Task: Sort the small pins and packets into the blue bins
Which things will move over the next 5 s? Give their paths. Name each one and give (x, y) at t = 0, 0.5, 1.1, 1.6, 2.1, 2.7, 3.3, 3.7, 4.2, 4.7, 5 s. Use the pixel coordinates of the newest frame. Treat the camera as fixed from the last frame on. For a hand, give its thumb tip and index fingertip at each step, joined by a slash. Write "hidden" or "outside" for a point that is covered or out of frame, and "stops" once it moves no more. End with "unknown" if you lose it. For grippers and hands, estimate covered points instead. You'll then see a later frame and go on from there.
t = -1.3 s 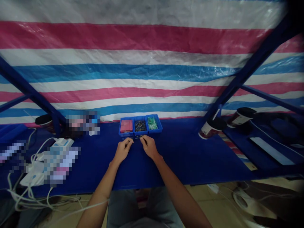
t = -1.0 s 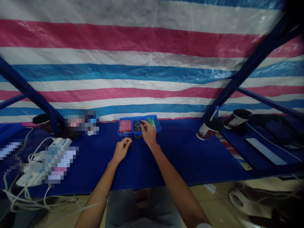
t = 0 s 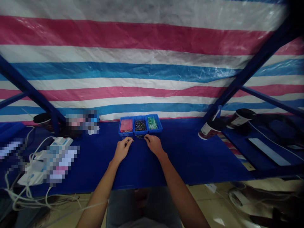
right hand: (146, 139)/(144, 139) (140, 142)/(138, 144) (136, 143)/(134, 144) stops

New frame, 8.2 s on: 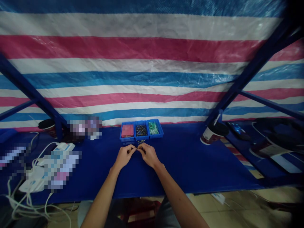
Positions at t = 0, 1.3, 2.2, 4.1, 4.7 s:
left hand: (136, 148)/(136, 151) (136, 148)/(136, 151) (136, 148)/(136, 150) (136, 142)/(136, 142) (135, 144)/(135, 146)

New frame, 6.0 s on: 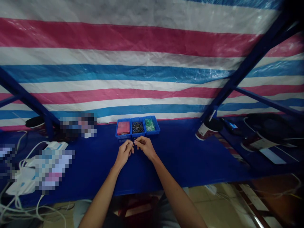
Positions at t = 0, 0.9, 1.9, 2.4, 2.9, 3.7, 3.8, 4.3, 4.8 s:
left hand: (132, 143)/(134, 147) (134, 147)/(134, 153) (151, 154)/(147, 158) (148, 153)/(145, 158) (147, 151)/(145, 157) (142, 144)/(142, 144) (138, 141)/(138, 139) (136, 139)/(137, 139) (137, 140)/(138, 143)

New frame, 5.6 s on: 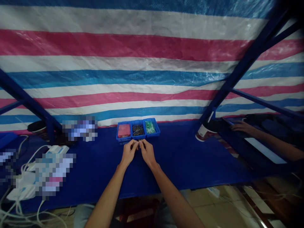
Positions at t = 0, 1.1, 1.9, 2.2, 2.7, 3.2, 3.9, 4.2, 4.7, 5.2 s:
small dark metal pin: (139, 142) (139, 142) (139, 142) (138, 141) (138, 142) (139, 142) (140, 141) (143, 133) hidden hidden
right hand: (140, 142)/(139, 146) (141, 141)/(140, 147) (141, 141)/(140, 146) (141, 142)/(139, 141) (140, 142)/(139, 144) (142, 141)/(141, 147) (143, 141)/(141, 144) (146, 134)/(143, 132) (147, 137)/(144, 136) (143, 141)/(141, 139)

